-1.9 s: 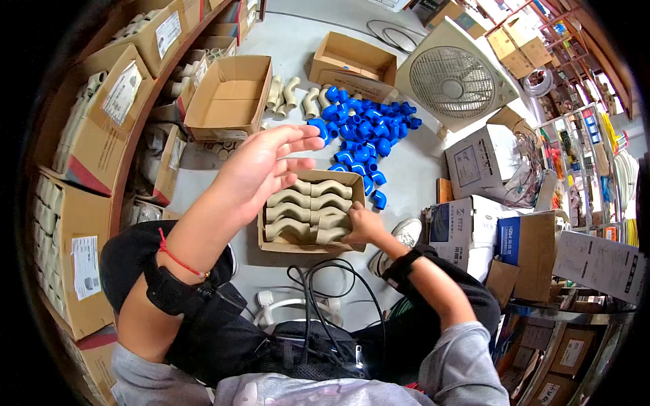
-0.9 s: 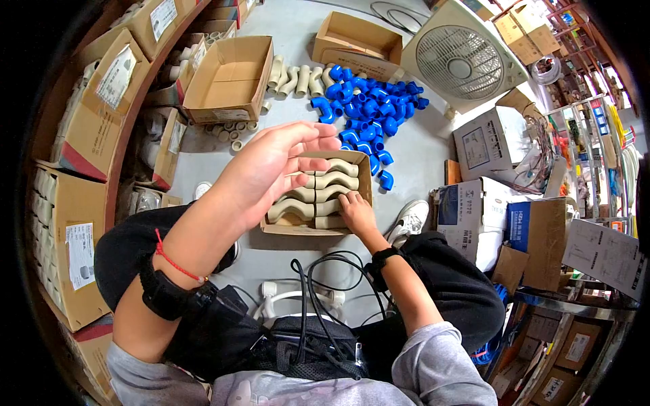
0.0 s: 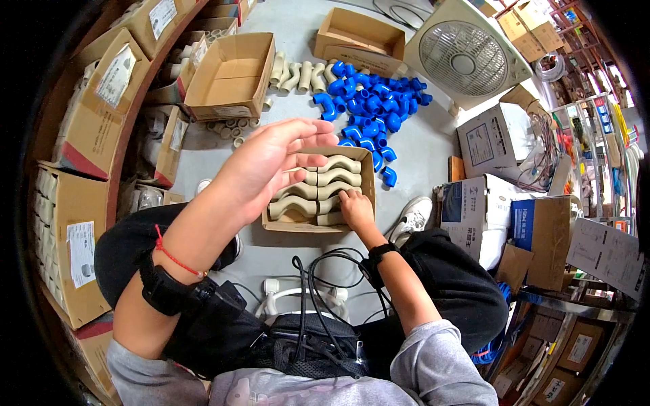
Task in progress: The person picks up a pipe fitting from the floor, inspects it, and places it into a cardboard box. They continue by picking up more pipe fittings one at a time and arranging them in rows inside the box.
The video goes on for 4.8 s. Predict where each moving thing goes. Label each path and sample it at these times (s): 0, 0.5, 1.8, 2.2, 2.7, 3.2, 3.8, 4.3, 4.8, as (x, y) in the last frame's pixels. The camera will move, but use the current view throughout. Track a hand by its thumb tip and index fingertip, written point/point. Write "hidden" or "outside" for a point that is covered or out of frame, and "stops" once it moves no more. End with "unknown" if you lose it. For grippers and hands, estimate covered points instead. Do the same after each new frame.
beige curved pipe fitting: (332, 218) (332, 218) (333, 218) (333, 215) (319, 209) (296, 215) (293, 218) (293, 215) (294, 209)
left hand: (312, 122)/(329, 129) (306, 120)/(325, 126) (282, 121)/(306, 124) stops
right hand: (345, 201)/(345, 198) (342, 215)/(344, 216) (344, 213)/(344, 209) (341, 218)/(342, 204) (325, 217)/(327, 203) (303, 221)/(299, 205) (300, 226)/(297, 209) (290, 220)/(289, 202) (283, 167)/(284, 141)

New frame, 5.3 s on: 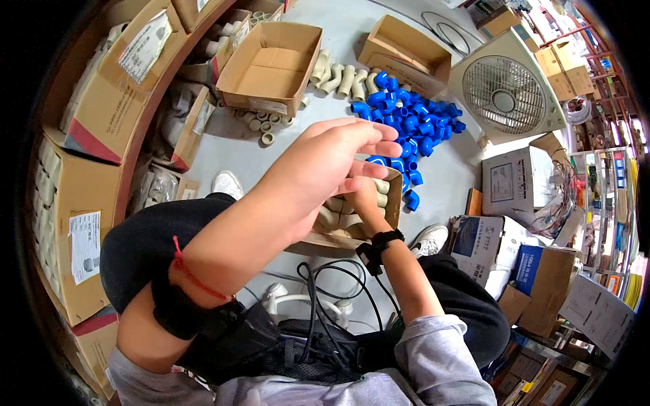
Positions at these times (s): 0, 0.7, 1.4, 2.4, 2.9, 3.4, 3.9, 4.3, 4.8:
beige curved pipe fitting: (346, 81) (346, 81) (346, 81) (359, 67) (459, 90) (413, 200) (395, 220) (397, 183) (409, 207)
beige curved pipe fitting: (359, 84) (359, 84) (359, 84) (369, 72) (472, 126) (442, 208) (413, 229) (437, 221) (437, 219)
left hand: (376, 131)/(391, 138) (372, 92)/(380, 101) (358, 114)/(356, 101) (345, 48)/(351, 65) (441, 86)/(456, 120) (439, 204)/(426, 188) (419, 206)/(407, 204) (422, 172)/(418, 174) (434, 196)/(427, 199)
right hand: (340, 184)/(347, 165) (344, 177)/(355, 159) (390, 157)/(396, 157) (396, 148)/(401, 149) (511, 102)/(472, 81) (449, 203)/(429, 196) (411, 234)/(401, 218) (458, 208)/(425, 192) (461, 209)/(421, 185)

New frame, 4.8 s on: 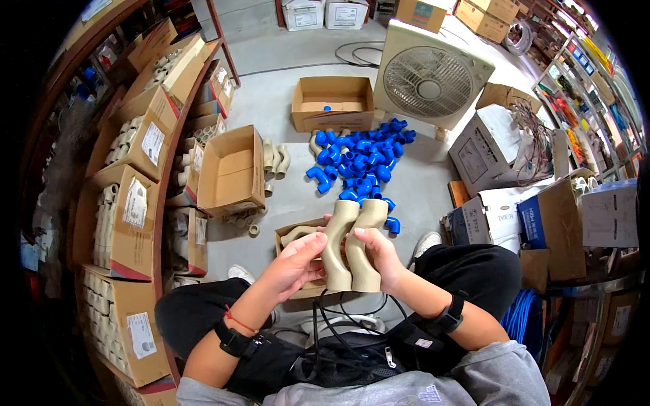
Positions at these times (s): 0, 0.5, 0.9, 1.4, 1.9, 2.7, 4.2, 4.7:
beige curved pipe fitting: (336, 245) (336, 247) (328, 252) (321, 256) (327, 272) (354, 205) (303, 244) (302, 245)
beige curved pipe fitting: (364, 244) (361, 246) (356, 251) (350, 257) (351, 287) (359, 233) (305, 256) (306, 258)
left hand: (322, 235)/(336, 235) (328, 240)/(340, 239) (332, 250)/(341, 247) (332, 258)/(335, 251) (344, 283)/(345, 271) (323, 248)/(333, 240) (292, 262)/(287, 254) (286, 260)/(283, 258)
right hand: (355, 232)/(331, 227) (358, 229)/(333, 233) (346, 235)/(328, 242) (333, 243)/(323, 252) (351, 241)/(346, 232) (395, 193)/(388, 196) (319, 248)/(325, 240) (324, 254)/(333, 254)

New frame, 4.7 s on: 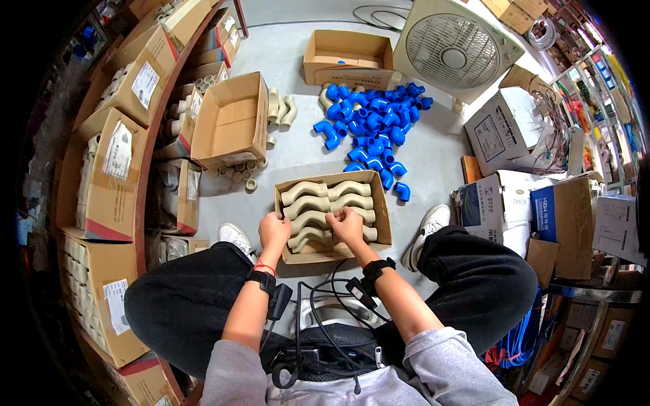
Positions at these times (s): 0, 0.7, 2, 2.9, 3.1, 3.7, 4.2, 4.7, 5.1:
left hand: (285, 219)/(282, 217) (279, 211)/(277, 208) (277, 196)/(278, 197) (277, 213)/(279, 225) (278, 215)/(280, 226) (288, 244)/(292, 251) stops
right hand: (328, 216)/(338, 216) (326, 217)/(333, 211) (323, 200)/(330, 190) (335, 216)/(339, 221) (333, 218)/(337, 223) (336, 237)/(333, 231) stops

